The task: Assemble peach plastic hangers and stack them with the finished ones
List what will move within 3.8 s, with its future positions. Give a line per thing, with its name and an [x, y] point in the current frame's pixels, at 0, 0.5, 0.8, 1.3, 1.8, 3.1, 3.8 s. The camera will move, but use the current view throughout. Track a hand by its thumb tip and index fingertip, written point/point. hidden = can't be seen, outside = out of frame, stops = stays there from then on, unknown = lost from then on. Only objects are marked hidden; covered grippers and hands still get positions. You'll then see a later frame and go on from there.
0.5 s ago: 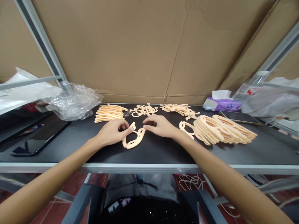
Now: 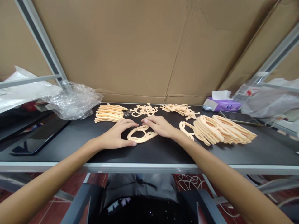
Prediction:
left hand: [136, 145]/[139, 126] [136, 133]/[133, 135] [136, 133]/[133, 135] [129, 127]/[133, 129] [133, 129]/[134, 129] [127, 144]/[129, 132] [127, 144]/[129, 131]
right hand: [146, 120]/[143, 125] [144, 127]/[143, 125] [146, 126]/[143, 124] [150, 124]/[144, 121] [143, 131]/[144, 127] [150, 141]/[152, 128] [150, 141]/[152, 129]

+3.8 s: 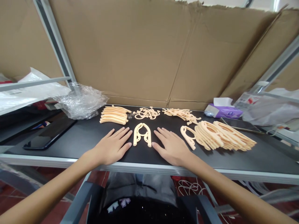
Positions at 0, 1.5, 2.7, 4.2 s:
peach folding hanger: [143, 134] [170, 140] [190, 136] hidden
right hand: [152, 143]/[154, 132] [178, 150]/[177, 134] [193, 141]/[198, 135] [163, 126]/[160, 126]

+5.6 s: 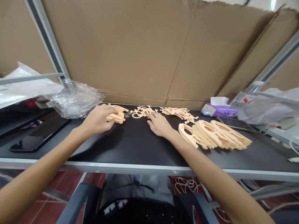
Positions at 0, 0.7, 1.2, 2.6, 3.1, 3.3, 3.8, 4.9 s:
peach curved hanger arm: hidden [112, 121] [121, 126] [136, 130] stops
peach hanger hook: hidden hidden hidden [148, 120] [146, 119] [147, 120] [147, 119] [158, 118]
left hand: [116, 121]/[120, 117] [119, 120]/[120, 119] [128, 128]/[132, 128] [143, 132]/[145, 132] [142, 131]/[143, 133] [142, 131]/[142, 132] [139, 116]/[138, 120] [134, 109]/[133, 112]
right hand: [149, 121]/[148, 117] [149, 121]/[146, 119] [146, 121]/[146, 122] [153, 120]/[147, 115] [147, 118]/[144, 119] [147, 117]/[144, 118] [146, 117]/[143, 114] [139, 130]/[139, 128]

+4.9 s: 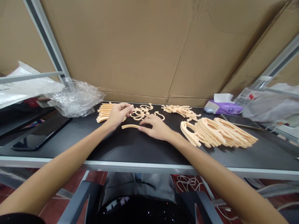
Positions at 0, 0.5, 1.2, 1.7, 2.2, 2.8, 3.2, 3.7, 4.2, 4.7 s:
peach curved hanger arm: [136, 126] [142, 126] [145, 126] [146, 126] [146, 126] [145, 126] [148, 128] [151, 128] [150, 129] [152, 124]
peach hanger hook: [134, 114] [130, 120] [136, 119] [134, 111] [138, 109] [137, 107] [139, 107] [140, 109] [139, 112] [135, 117]
left hand: [135, 107]/[133, 110] [137, 106]/[133, 112] [142, 128]/[141, 118] [141, 117]/[137, 107] [145, 119]/[141, 123] [140, 112]/[137, 118] [142, 115]/[137, 118] [141, 118]/[140, 120] [141, 121]/[139, 122] [142, 122]/[141, 120]
right hand: [140, 128]/[140, 126] [142, 128]/[140, 126] [142, 127]/[140, 128] [143, 117]/[144, 119] [142, 118]/[143, 120] [142, 123]/[140, 123] [141, 129]/[141, 127] [146, 123]/[144, 127] [142, 128]/[141, 130] [147, 122]/[145, 127]

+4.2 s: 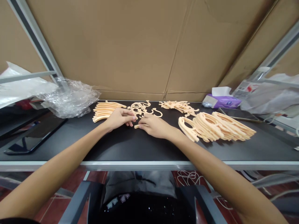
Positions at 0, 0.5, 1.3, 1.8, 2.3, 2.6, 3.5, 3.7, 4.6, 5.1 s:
peach hanger hook: [135, 110] [132, 115] [129, 121] [132, 121] [133, 124] [134, 127] [136, 132] [136, 131] [136, 126] [131, 118]
left hand: [138, 119]/[136, 120] [138, 120]/[137, 118] [136, 121]/[136, 119] [133, 120]/[135, 122] [131, 123]/[137, 124] [130, 125]/[135, 127] [130, 127]/[135, 128] [129, 125]/[136, 126] [134, 124]/[140, 124] [140, 126]/[140, 125]
right hand: [139, 126]/[138, 128] [143, 120]/[142, 125] [144, 121]/[144, 126] [144, 121]/[144, 127] [144, 122]/[146, 127] [144, 124]/[147, 128] [148, 126]/[147, 128] [148, 126]/[145, 128] [144, 123]/[146, 128] [142, 123]/[143, 128]

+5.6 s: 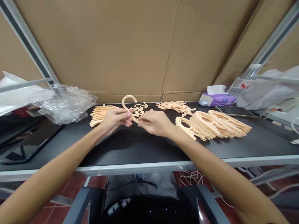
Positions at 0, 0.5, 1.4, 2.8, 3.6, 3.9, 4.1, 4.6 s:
peach curved hanger arm: [146, 124] [146, 123] [125, 133] [126, 138] [121, 139] stops
peach hanger hook: [128, 105] [130, 98] [146, 123] [139, 126] stops
left hand: [132, 114]/[133, 114] [129, 111]/[136, 109] [144, 135]/[142, 135] [138, 124]/[133, 131] [113, 123]/[116, 119] [113, 123]/[118, 120] [111, 122]/[114, 118] [109, 127]/[113, 129]
right hand: [139, 123]/[140, 123] [137, 121]/[136, 120] [151, 115]/[150, 117] [149, 111]/[145, 113] [144, 118]/[139, 120] stops

